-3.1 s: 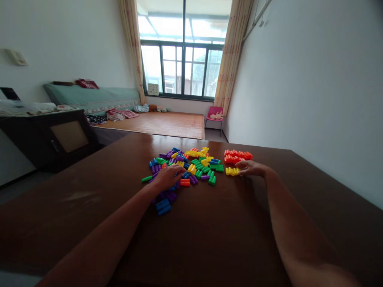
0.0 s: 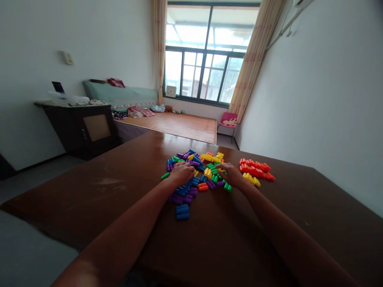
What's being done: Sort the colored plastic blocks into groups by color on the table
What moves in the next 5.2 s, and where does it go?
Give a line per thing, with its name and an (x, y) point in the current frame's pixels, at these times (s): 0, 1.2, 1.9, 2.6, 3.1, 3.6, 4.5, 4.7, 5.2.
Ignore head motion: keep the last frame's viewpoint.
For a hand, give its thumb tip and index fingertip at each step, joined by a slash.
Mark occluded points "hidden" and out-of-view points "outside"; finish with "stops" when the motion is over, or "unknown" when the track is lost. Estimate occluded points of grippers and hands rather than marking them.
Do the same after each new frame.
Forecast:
yellow plastic block: (221, 170) (271, 183) (265, 183) (259, 182) (259, 182) (259, 182) hidden hidden hidden
yellow plastic block: (206, 157) (206, 157) (206, 157) (203, 157) (246, 157) (254, 167) (272, 187) stops
left hand: (196, 173)/(194, 175) (173, 153)/(174, 153) (168, 160)/(170, 160) stops
right hand: (218, 170)/(214, 167) (272, 176)/(271, 177) (245, 171)/(244, 168) (201, 159)/(200, 154) (248, 158)/(248, 155) unknown

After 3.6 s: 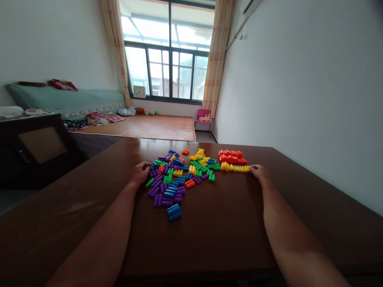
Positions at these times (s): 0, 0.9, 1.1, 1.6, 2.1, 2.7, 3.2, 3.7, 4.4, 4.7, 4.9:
yellow plastic block: (231, 156) (246, 170) (246, 170) (246, 170) hidden hidden hidden hidden hidden hidden hidden
yellow plastic block: hidden hidden hidden (201, 151) (242, 165) (239, 167) (246, 170) hidden hidden hidden hidden
yellow plastic block: hidden hidden hidden hidden hidden (206, 158) (203, 160) (220, 161) (225, 173) stops

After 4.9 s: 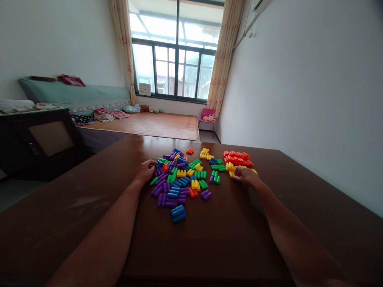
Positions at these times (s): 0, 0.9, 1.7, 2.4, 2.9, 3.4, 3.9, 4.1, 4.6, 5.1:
yellow plastic block: (204, 155) (201, 155) (256, 165) hidden hidden hidden hidden hidden hidden hidden
yellow plastic block: hidden hidden (210, 157) (210, 157) (206, 155) (196, 155) stops
small yellow plastic block: hidden hidden (205, 150) (205, 150) (205, 150) (204, 151) (202, 152) (202, 152) (248, 169) (238, 175)
right hand: (234, 177)/(237, 176) (201, 158)/(200, 155) (255, 166)/(255, 162) (230, 158)/(226, 154) (204, 160)/(207, 158) (195, 160)/(193, 158) unknown

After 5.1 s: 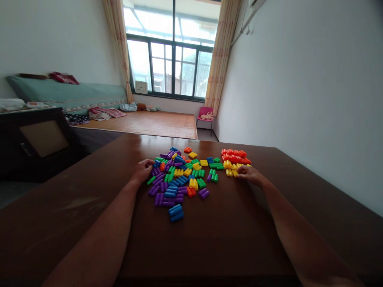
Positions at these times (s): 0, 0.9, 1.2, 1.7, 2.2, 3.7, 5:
yellow plastic block: (193, 155) (195, 152) (235, 161) (243, 176) hidden (240, 174) hidden
yellow plastic block: (203, 163) (203, 163) (203, 163) (203, 163) (203, 163) (250, 177) (245, 179)
yellow plastic block: (196, 166) (196, 166) (196, 166) (196, 166) (196, 166) (196, 166) (228, 162)
right hand: (236, 176)/(239, 174) (194, 157)/(194, 151) (232, 165)/(235, 160) (242, 168)/(244, 169) (206, 166)/(200, 163) (253, 182)/(254, 179) (229, 164)/(231, 159)

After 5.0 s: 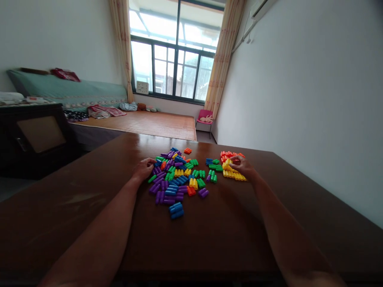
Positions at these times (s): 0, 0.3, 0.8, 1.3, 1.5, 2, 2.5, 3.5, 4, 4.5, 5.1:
yellow plastic block: (179, 172) (179, 172) (179, 172) (179, 173) (179, 173) (240, 170) hidden hidden hidden hidden hidden
yellow plastic block: (193, 183) (193, 183) (193, 183) (193, 183) (193, 183) (193, 183) (193, 183) (247, 173) (246, 171) (246, 171) hidden
yellow plastic block: (187, 172) (187, 172) (187, 172) (187, 172) (187, 172) (187, 172) (187, 172) (187, 172) (187, 172) (195, 162) (233, 165)
right hand: (227, 165)/(229, 161) (229, 171)/(231, 168) (230, 170)/(232, 169) (178, 177)/(178, 173) (177, 177)/(178, 171) (240, 174)/(239, 168) (223, 170)/(222, 168) (248, 178)/(246, 170) (198, 174)/(197, 172) (197, 167)/(194, 159) (232, 166)/(232, 163)

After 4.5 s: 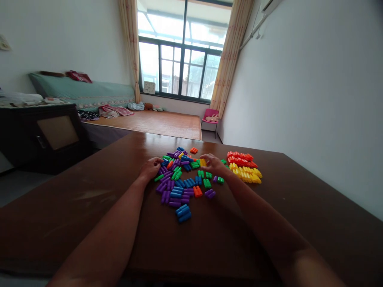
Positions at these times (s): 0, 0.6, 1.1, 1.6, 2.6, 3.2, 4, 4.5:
yellow plastic block: (202, 163) (241, 166) hidden hidden hidden hidden hidden hidden
small yellow plastic block: (181, 155) (181, 155) (181, 155) (182, 151) (237, 163) hidden hidden hidden
purple plastic block: hidden hidden hidden hidden hidden hidden (182, 164) (235, 186)
right hand: (204, 167)/(201, 160) (240, 167)/(240, 164) (186, 159)/(183, 157) (180, 151)/(183, 152) (236, 161)/(234, 160) (192, 156)/(190, 154) (184, 164)/(182, 163) (232, 179)/(232, 178)

